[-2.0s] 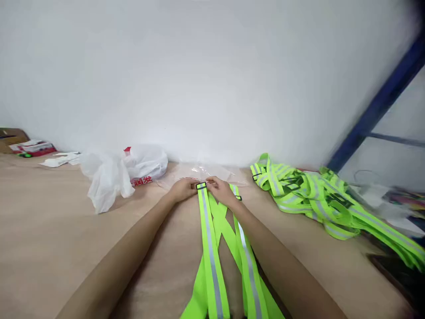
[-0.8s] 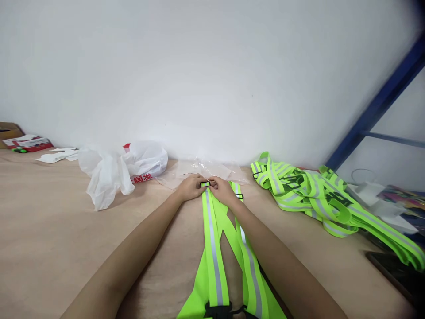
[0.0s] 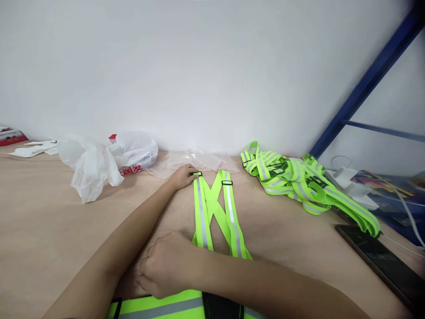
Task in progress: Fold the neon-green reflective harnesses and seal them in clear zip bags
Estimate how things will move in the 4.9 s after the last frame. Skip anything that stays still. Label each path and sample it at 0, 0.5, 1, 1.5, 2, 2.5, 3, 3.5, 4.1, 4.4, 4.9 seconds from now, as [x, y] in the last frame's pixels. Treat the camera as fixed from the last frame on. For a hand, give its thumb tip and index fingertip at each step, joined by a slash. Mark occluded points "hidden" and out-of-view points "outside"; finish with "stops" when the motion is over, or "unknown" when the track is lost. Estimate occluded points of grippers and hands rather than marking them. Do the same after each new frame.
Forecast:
neon-green reflective harness: [220, 244] [219, 245] [218, 246] [219, 247] [219, 248] [221, 248] [219, 247] [212, 245] [206, 244] stops
left hand: [198, 175]/[201, 172] [198, 174]/[201, 172] [197, 173]/[199, 169] [196, 172]/[198, 169] [195, 171]/[197, 168] [196, 171]/[196, 167] [197, 172]/[197, 172] [226, 183]/[227, 178] [219, 181]/[222, 177] stops
right hand: [136, 282]/[149, 274] [127, 288]/[143, 280] [119, 306]/[151, 286] [121, 308]/[147, 292] [122, 307]/[147, 294] [127, 304]/[148, 294] [124, 304]/[148, 293] [126, 306]/[141, 297] [132, 313]/[144, 299] [128, 316]/[149, 301] outside/[149, 302]

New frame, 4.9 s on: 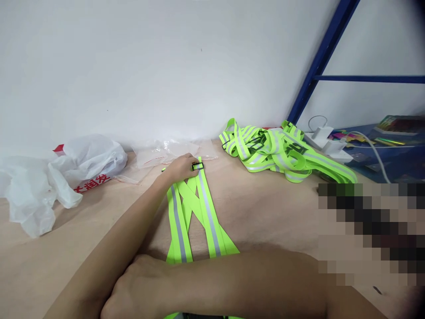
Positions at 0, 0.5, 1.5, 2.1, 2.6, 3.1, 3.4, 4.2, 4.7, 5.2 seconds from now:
neon-green reflective harness: [198, 239] [198, 240] [198, 242] [197, 240] [196, 236] [197, 247] [197, 247] [193, 252] [191, 247] [194, 252]
left hand: [196, 171]/[199, 165] [193, 167]/[195, 162] [198, 171]/[199, 169] [205, 170]/[205, 168] [207, 173]/[204, 164] outside outside outside outside outside
right hand: outside outside outside outside outside outside outside outside/[316, 311] outside/[316, 275] outside/[313, 288]

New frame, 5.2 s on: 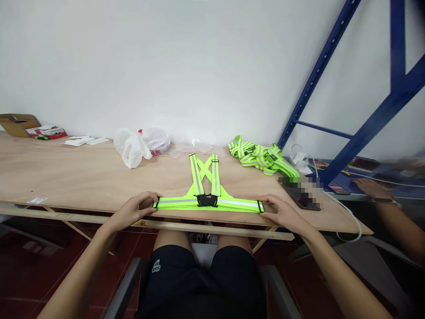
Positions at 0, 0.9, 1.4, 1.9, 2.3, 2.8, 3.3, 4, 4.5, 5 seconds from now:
left hand: [157, 208]/[157, 203] [182, 210]/[188, 194] [184, 210]/[188, 202] [196, 209]/[198, 193] [168, 209]/[170, 197] [159, 210]/[162, 197] [158, 205]/[159, 194] [168, 186]/[166, 178] [227, 195]/[224, 188] [229, 209]/[231, 199]
right hand: [261, 211]/[257, 202] [217, 214]/[212, 201] [216, 215]/[212, 204] [216, 215]/[212, 204] [216, 214]/[212, 204] [209, 210]/[208, 198] [207, 207]/[207, 200] [209, 208]/[203, 206] [206, 220]/[205, 213] [236, 220]/[227, 219]

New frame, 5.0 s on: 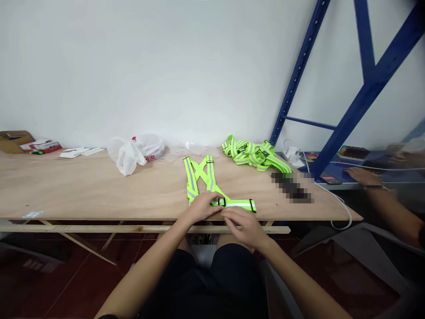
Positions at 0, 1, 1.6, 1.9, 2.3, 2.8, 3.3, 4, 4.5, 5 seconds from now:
left hand: [223, 207]/[225, 198] [227, 218]/[227, 204] [225, 221]/[220, 201] [222, 225]/[220, 200] [221, 225]/[221, 201] [219, 224]/[221, 202] [219, 223]/[219, 206] [201, 203]/[198, 203] [205, 203]/[205, 198] [206, 205]/[203, 193]
right hand: [228, 216]/[219, 216] [251, 208]/[249, 199] [252, 207]/[250, 199] [251, 208]/[250, 199] [253, 207]/[251, 199] [224, 190]/[223, 179] [192, 205]/[191, 194] [197, 193]/[197, 186] [199, 190]/[199, 185] [196, 195]/[196, 187]

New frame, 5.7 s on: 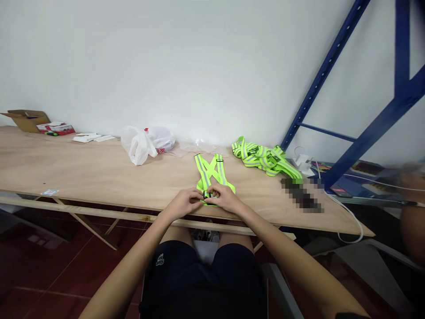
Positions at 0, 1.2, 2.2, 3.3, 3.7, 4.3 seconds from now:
neon-green reflective harness: [212, 182] [213, 183] [214, 189] [213, 185] [214, 184] [214, 191]
left hand: [202, 202]/[205, 202] [211, 205]/[209, 201] [209, 216]/[211, 204] [209, 187]/[208, 191] [209, 190]/[212, 190] [208, 201]/[216, 198]
right hand: [205, 200]/[207, 196] [223, 207]/[215, 196] [224, 218]/[214, 206] [224, 191]/[222, 187] [225, 192]/[219, 181] [220, 222]/[218, 195]

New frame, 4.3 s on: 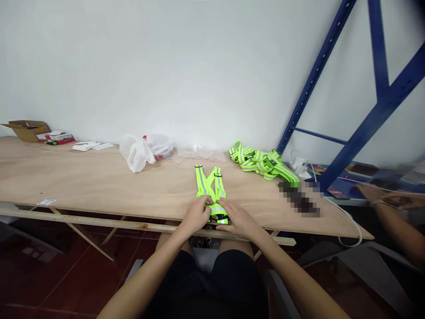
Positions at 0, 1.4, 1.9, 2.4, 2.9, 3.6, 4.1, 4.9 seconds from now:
left hand: [205, 206]/[213, 203] [207, 192]/[205, 200] [208, 203]/[204, 202] [214, 213]/[210, 201] [212, 193]/[204, 192] [214, 193]/[214, 191] [214, 217]/[217, 204] [212, 192]/[209, 195]
right hand: [218, 227]/[215, 201] [222, 197]/[218, 196] [220, 199]/[220, 201] [216, 218]/[216, 203] [214, 221]/[213, 204] [219, 223]/[218, 204] [217, 224]/[218, 207] [221, 195]/[224, 196]

